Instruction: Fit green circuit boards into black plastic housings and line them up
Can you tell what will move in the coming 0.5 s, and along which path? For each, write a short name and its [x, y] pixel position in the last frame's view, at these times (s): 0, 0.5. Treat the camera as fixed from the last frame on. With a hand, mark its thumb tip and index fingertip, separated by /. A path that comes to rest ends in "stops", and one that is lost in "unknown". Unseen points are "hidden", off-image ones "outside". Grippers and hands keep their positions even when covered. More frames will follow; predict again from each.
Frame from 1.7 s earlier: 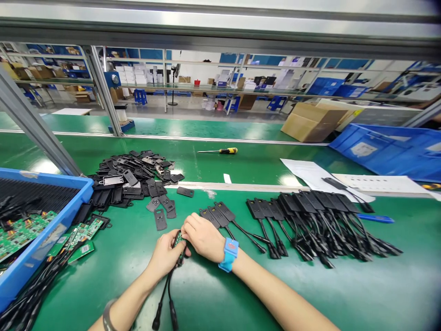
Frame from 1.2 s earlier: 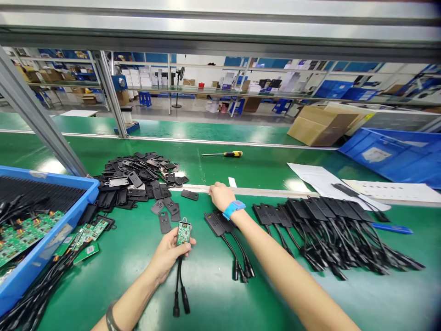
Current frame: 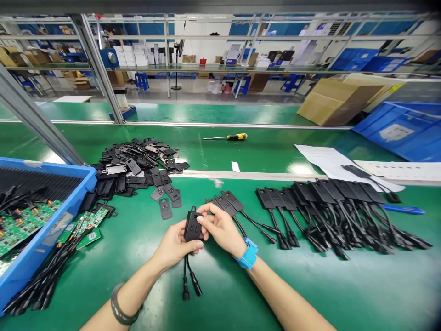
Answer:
left hand: [207, 245]/[203, 230] [204, 235]/[199, 220]

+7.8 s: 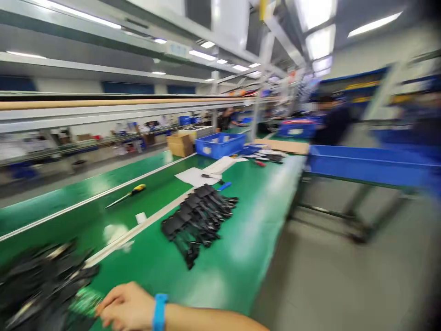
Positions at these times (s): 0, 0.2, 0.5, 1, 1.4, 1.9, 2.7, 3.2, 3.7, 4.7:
green circuit board with cables: [87, 302] [86, 314] [79, 330] outside outside outside outside outside outside outside
right hand: [90, 326]/[97, 322] outside/[95, 330] outside outside outside outside outside outside outside outside

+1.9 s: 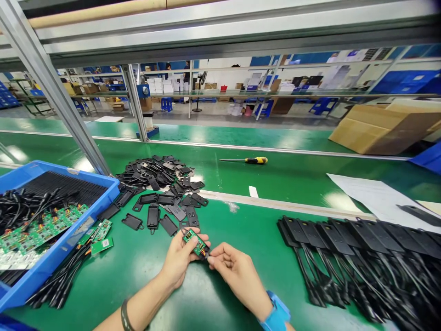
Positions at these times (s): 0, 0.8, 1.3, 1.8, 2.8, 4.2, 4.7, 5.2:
green circuit board with cables: [196, 243] [194, 243] [194, 243] [191, 242] [198, 253] [191, 235] [200, 240] hidden
black plastic housing base: [196, 244] [194, 243] [194, 242] [191, 241] [200, 254] [190, 235] [199, 240] [207, 248]
black plastic housing lid: hidden hidden hidden hidden hidden hidden [212, 228] [209, 248]
left hand: [198, 236]/[198, 232] [195, 234]/[192, 228] [194, 234]/[192, 229] [190, 234]/[189, 231] [210, 257]/[211, 260] [204, 246]/[199, 232] [212, 256]/[206, 241] [219, 272]/[217, 254]
right hand: [208, 256]/[211, 260] [206, 256]/[210, 260] [203, 256]/[207, 268] [202, 250]/[204, 265] [209, 251]/[202, 250] [190, 215]/[194, 208] [218, 226]/[219, 221] [214, 234]/[213, 229]

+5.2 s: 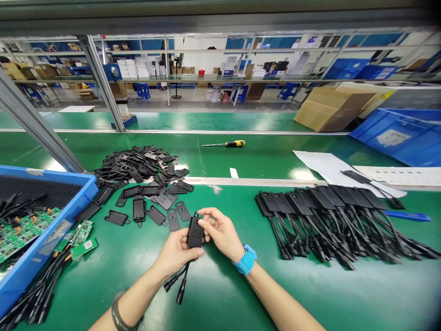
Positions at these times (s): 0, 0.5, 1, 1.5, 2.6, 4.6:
black plastic housing base: [194, 233] [193, 231] [223, 209] [229, 210] stops
black plastic housing lid: [196, 233] [193, 231] [223, 209] [229, 210] stops
green circuit board with cables: [84, 248] [84, 248] [84, 248] [130, 225] [184, 215] [179, 235]
black plastic housing base: hidden hidden hidden hidden [175, 227] [176, 237]
left hand: [207, 252]/[204, 237] [205, 245]/[200, 225] [139, 248]/[148, 225] [130, 238]/[131, 227] [182, 221]/[184, 218] [175, 227]/[176, 224]
right hand: [200, 219]/[199, 214] [196, 220]/[193, 220] [221, 216]/[220, 203] [175, 262]/[166, 247] [205, 228]/[193, 220] [184, 251]/[185, 237]

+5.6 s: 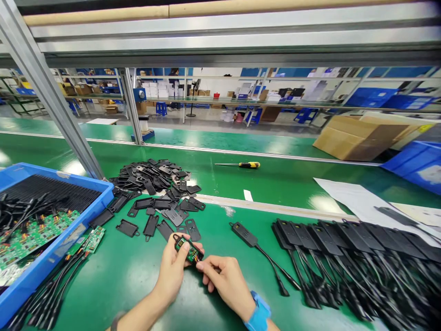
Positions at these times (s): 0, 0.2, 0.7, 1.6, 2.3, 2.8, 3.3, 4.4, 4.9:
green circuit board with cables: [189, 250] [189, 250] [193, 259] [192, 253] [192, 245] [195, 249] hidden hidden hidden
black plastic housing base: [189, 250] [189, 250] [195, 260] [192, 255] [193, 245] [196, 250] [200, 254] [240, 237] [240, 237]
black plastic housing lid: [192, 230] [192, 230] [192, 230] [192, 230] [198, 227] [203, 249] [201, 254] [240, 237] [240, 237]
green circuit board with cables: [94, 239] [94, 239] [94, 239] [94, 239] [94, 239] [94, 239] [94, 239] [92, 243] [196, 239]
left hand: [190, 242]/[188, 239] [191, 244]/[190, 240] [205, 260]/[205, 264] [202, 254]/[201, 253] [204, 257]/[199, 242] [213, 278]/[208, 252] [213, 270]/[211, 258] [68, 270]/[76, 265] [163, 236]/[177, 228]
right hand: [196, 260]/[201, 280] [194, 257]/[200, 277] [206, 259]/[198, 256] [210, 239]/[210, 244] [199, 235]/[193, 219] [209, 242]/[206, 234] [210, 240]/[204, 251] [210, 254]/[204, 245] [200, 258]/[196, 258]

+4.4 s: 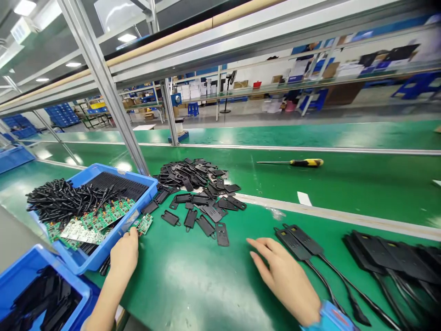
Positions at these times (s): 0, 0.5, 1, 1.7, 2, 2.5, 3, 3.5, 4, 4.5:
green circuit board with cables: [144, 223] [238, 233] [242, 232] [236, 234] [234, 236] [232, 237] [230, 238] [235, 243] [236, 249] [231, 243]
black plastic housing base: [205, 225] [206, 222] [224, 235] [232, 236] [231, 238] [229, 239] [228, 240] [235, 246] [236, 252] [230, 245]
left hand: [131, 240]/[135, 238] [203, 226]/[216, 221] [240, 234]/[233, 225] [243, 243]/[237, 225] [236, 230]/[236, 227] [233, 229]/[229, 226] [232, 230]/[228, 227] [249, 248]/[244, 250] [246, 256]/[247, 262] [240, 244]/[239, 246]
right hand: [254, 250]/[246, 241] [244, 250]/[238, 250] [255, 241]/[253, 244] [251, 248]/[251, 254] [247, 250]/[247, 256] [245, 249]/[249, 267] [243, 248]/[249, 266] [250, 248]/[240, 244] [247, 250]/[241, 249] [250, 232]/[251, 236]

